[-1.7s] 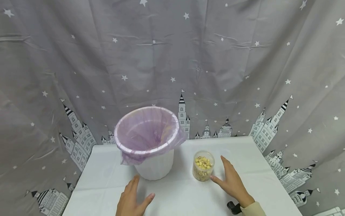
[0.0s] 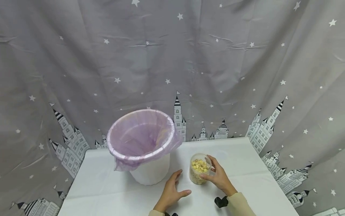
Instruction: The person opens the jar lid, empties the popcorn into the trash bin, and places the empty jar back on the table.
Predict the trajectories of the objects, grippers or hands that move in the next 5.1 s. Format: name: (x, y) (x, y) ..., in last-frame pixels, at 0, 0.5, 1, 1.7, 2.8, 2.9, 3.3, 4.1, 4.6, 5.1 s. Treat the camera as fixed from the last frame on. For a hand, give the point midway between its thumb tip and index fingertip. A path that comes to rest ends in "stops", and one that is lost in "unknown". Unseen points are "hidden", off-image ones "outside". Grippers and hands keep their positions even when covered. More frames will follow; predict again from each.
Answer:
clear plastic jar: (199, 170) (199, 170) (200, 171) (196, 176) (188, 194) (188, 195) (187, 197) (187, 200) (181, 198) (183, 198)
translucent round jar lid: (201, 163) (200, 163) (200, 163) (198, 168) (189, 187) (189, 187) (189, 189) (188, 192) (187, 188) (187, 188)
yellow popcorn: (199, 169) (199, 169) (199, 169) (196, 175) (188, 193) (188, 194) (187, 195) (186, 199) (181, 196) (183, 197)
left hand: (180, 179) (187, 172) (189, 169) (187, 174) (178, 192) (178, 192) (179, 193) (177, 195) stops
right hand: (196, 164) (196, 164) (196, 164) (193, 169) (185, 185) (185, 186) (184, 187) (183, 190) (183, 185) (183, 186)

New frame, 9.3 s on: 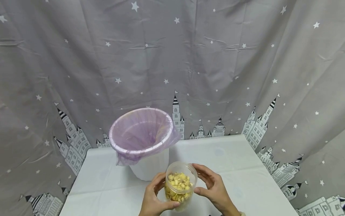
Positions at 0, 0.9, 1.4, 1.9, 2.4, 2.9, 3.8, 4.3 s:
clear plastic jar: (180, 187) (182, 192) (177, 181) (181, 190) (179, 185) (182, 192) (173, 195) (168, 195)
translucent round jar lid: (181, 176) (183, 184) (180, 170) (182, 178) (181, 174) (183, 182) (211, 166) (220, 177)
yellow popcorn: (178, 187) (181, 193) (175, 182) (180, 190) (178, 185) (182, 194) (172, 195) (167, 196)
left hand: (170, 183) (170, 189) (168, 179) (170, 185) (170, 182) (172, 188) (161, 188) (157, 188)
right hand: (186, 174) (186, 178) (182, 172) (184, 174) (184, 172) (184, 177) (209, 165) (217, 172)

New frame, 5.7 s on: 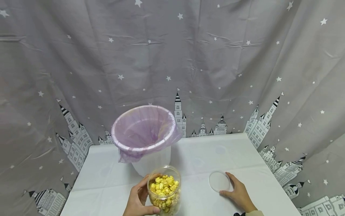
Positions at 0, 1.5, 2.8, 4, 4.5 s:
clear plastic jar: (164, 191) (150, 190) (110, 169) (114, 119) (122, 115)
yellow popcorn: (164, 192) (150, 191) (111, 171) (112, 121) (121, 116)
left hand: (154, 185) (138, 185) (98, 168) (105, 116) (115, 114)
right hand: (216, 182) (174, 125) (166, 124) stops

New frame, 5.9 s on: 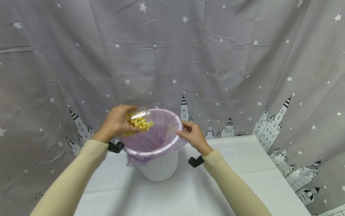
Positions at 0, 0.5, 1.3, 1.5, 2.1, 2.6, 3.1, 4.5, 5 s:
clear plastic jar: (137, 121) (141, 121) (142, 122) (142, 121) (143, 121) (143, 122) (144, 122) (146, 122) (147, 124)
yellow popcorn: (139, 124) (144, 124) (142, 125) (141, 125) (148, 126) (143, 126) (147, 129) (160, 146) (160, 146)
left hand: (132, 119) (135, 120) (136, 121) (137, 121) (139, 121) (139, 121) (138, 121) (140, 122) (140, 119)

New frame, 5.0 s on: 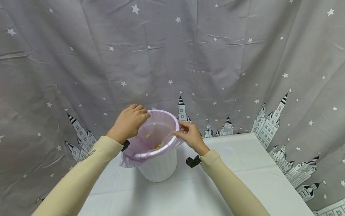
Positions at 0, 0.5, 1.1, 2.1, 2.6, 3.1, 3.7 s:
clear plastic jar: (144, 125) (144, 125) (142, 124) (141, 128) (145, 138) (156, 161) (180, 198)
left hand: (136, 121) (138, 123) (137, 122) (129, 126) (134, 141) (145, 162) (170, 195)

